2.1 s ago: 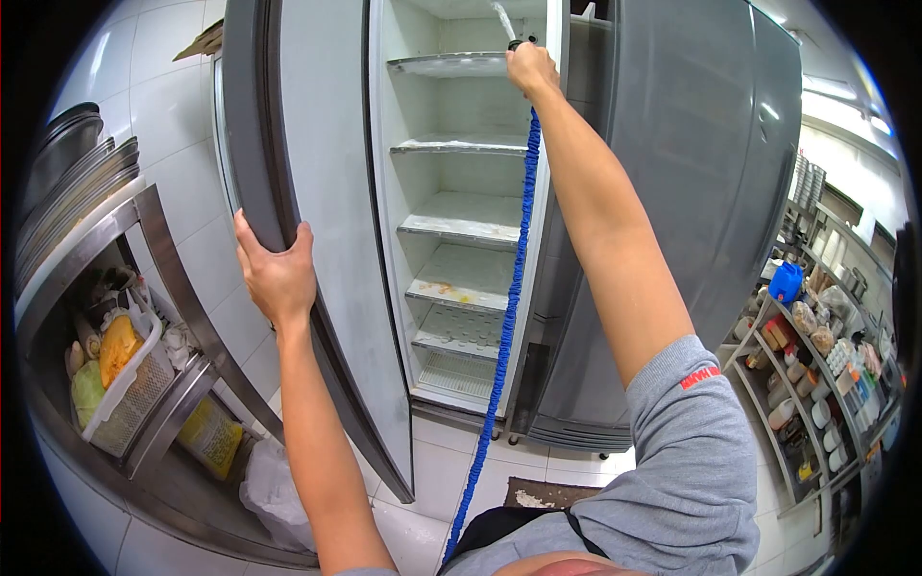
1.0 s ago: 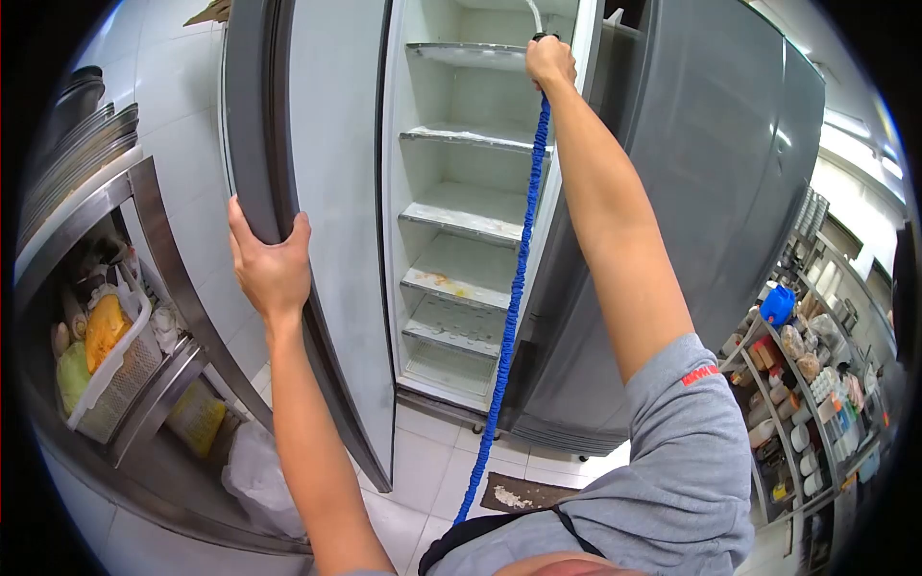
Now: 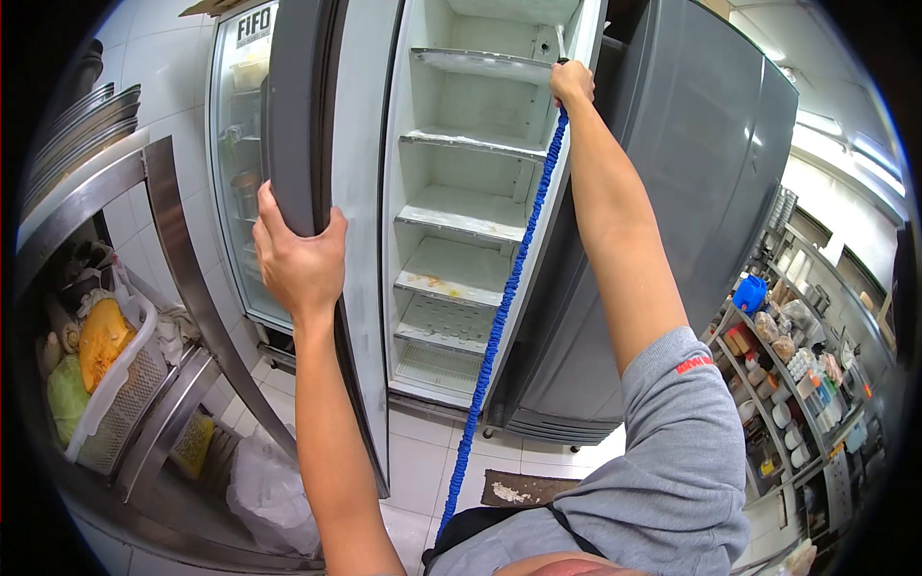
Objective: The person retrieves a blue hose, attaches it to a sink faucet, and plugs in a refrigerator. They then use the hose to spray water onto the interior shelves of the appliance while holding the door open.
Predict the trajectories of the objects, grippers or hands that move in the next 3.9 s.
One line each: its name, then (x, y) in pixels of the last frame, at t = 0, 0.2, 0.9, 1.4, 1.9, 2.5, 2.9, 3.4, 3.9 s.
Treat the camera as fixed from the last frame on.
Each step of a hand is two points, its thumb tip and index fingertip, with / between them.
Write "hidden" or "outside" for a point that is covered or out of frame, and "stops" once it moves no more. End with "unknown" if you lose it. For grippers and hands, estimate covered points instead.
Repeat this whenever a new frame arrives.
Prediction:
blue expandable hose with nozzle: (510, 291) (525, 291) (527, 290) (528, 283) stops
gray refrigerator door: (339, 219) (341, 217) (352, 219) (356, 214) stops

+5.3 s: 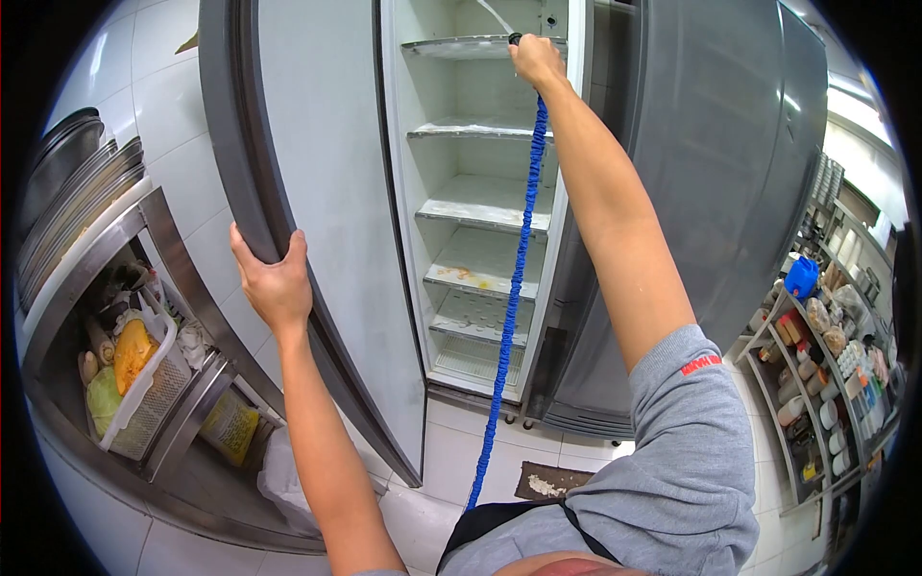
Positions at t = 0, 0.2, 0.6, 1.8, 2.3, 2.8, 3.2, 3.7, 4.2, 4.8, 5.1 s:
blue expandable hose with nozzle: (519, 269) (517, 269) (518, 266) (506, 261) (500, 262) (510, 263) (529, 261) (557, 263) (544, 262) (547, 265) (551, 267)
right hand: (509, 45)/(524, 54) (508, 49)/(517, 52) (504, 43)/(512, 47) (485, 26)/(495, 27) (480, 25)/(491, 27) (506, 24)/(510, 24) (539, 21)/(540, 20) (568, 25)/(566, 24) (550, 19)/(553, 19) (558, 22)/(558, 21) (539, 20)/(552, 21)

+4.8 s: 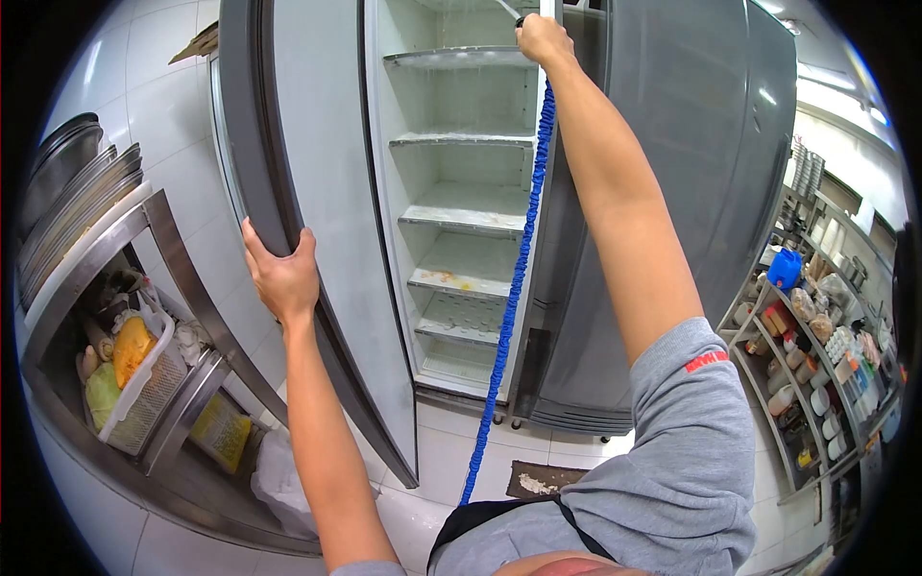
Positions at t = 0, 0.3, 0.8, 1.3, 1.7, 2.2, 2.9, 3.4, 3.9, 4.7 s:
blue expandable hose with nozzle: (521, 259) (525, 261) (518, 265) (527, 266) (513, 268) (512, 266) (522, 267) (508, 268) (495, 262) (519, 259)
right hand: (525, 32)/(526, 31) (508, 31)/(521, 31) (528, 37)/(529, 40) (527, 38)/(529, 41) (518, 46)/(518, 46) (514, 49)/(515, 46) (529, 53)/(528, 50) (517, 50)/(517, 47) (492, 39)/(503, 41) (523, 28)/(531, 29)

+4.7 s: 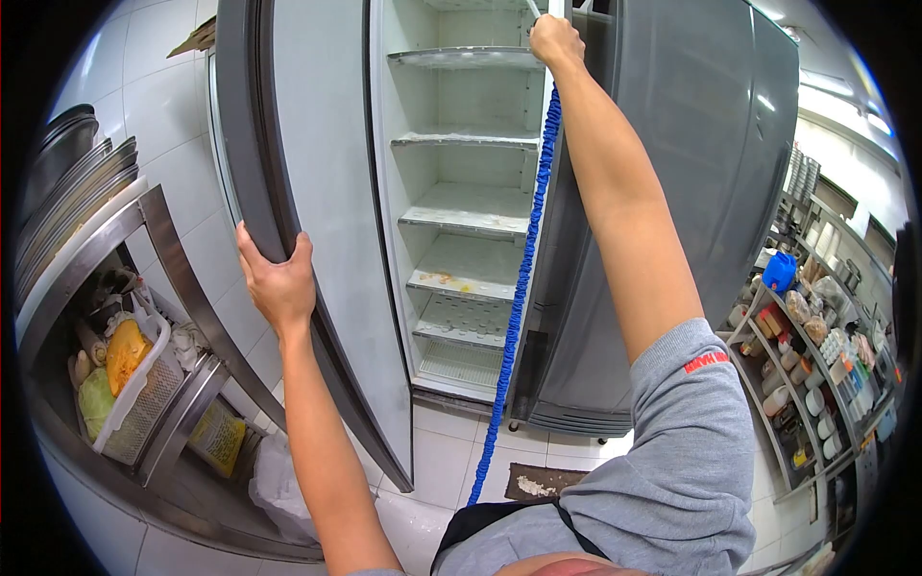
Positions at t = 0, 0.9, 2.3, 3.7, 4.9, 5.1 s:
blue expandable hose with nozzle: (526, 262) (526, 261) (558, 261) (520, 265) (547, 267) (549, 270)
gray refrigerator door: (323, 230) (324, 231) (319, 246) (320, 250) (328, 248) (329, 254)
left hand: (296, 235)/(240, 220) (298, 236)/(241, 221) (312, 238)/(254, 220) (325, 240)/(265, 217) (325, 240)/(266, 219) (326, 246)/(267, 225)
right hand: (536, 30)/(544, 31) (536, 27)/(543, 28) (560, 10)/(572, 6) outside outside outside

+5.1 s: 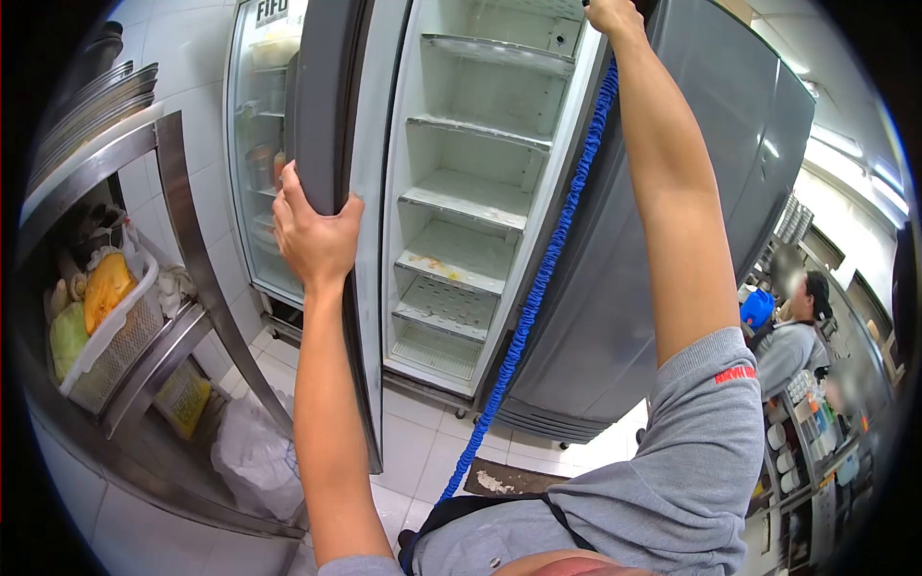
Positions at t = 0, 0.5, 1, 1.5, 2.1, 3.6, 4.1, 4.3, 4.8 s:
blue expandable hose with nozzle: (550, 259) (582, 259) (570, 264) (565, 260) (561, 262) (569, 260) (576, 255) (575, 257) (588, 246)
gray refrigerator door: (350, 203) (349, 200) (338, 202) (330, 201) (330, 201) (336, 197) stops
right hand: (596, 8)/(598, 6) (611, 6)/(618, 10) (611, 3)/(611, 0) outside (588, 1)/(592, 0) (611, 13)/(612, 16) (615, 0)/(617, 4) (613, 2)/(614, 5) (624, 2)/(627, 1)

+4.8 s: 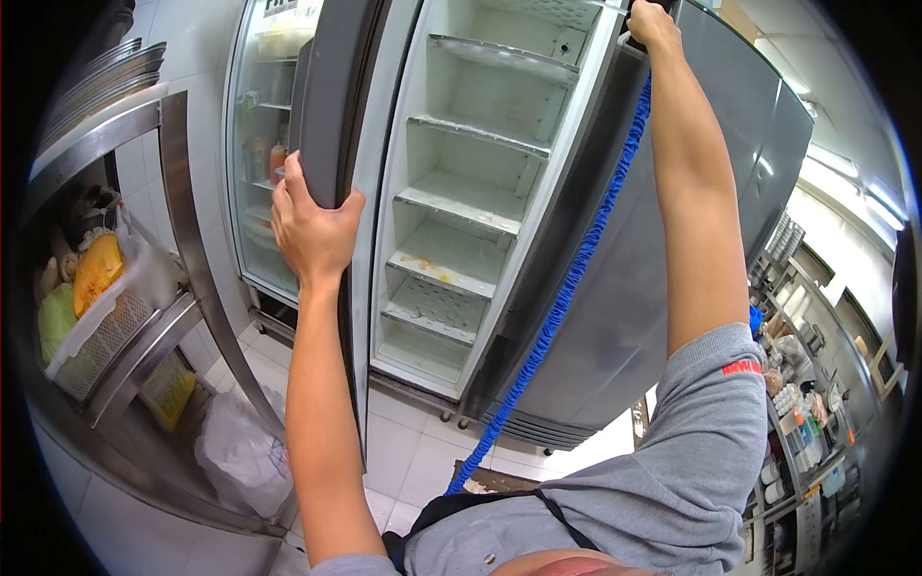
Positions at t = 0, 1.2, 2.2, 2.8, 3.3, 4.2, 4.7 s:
blue expandable hose with nozzle: (583, 259) (585, 251) (555, 243) (533, 238) (525, 238) (515, 238) (522, 255)
right hand: (635, 20)/(638, 20) (648, 17)/(647, 17) (617, 6)/(614, 4) (594, 2)/outside (586, 1)/outside (579, 1)/outside (592, 20)/(581, 11)

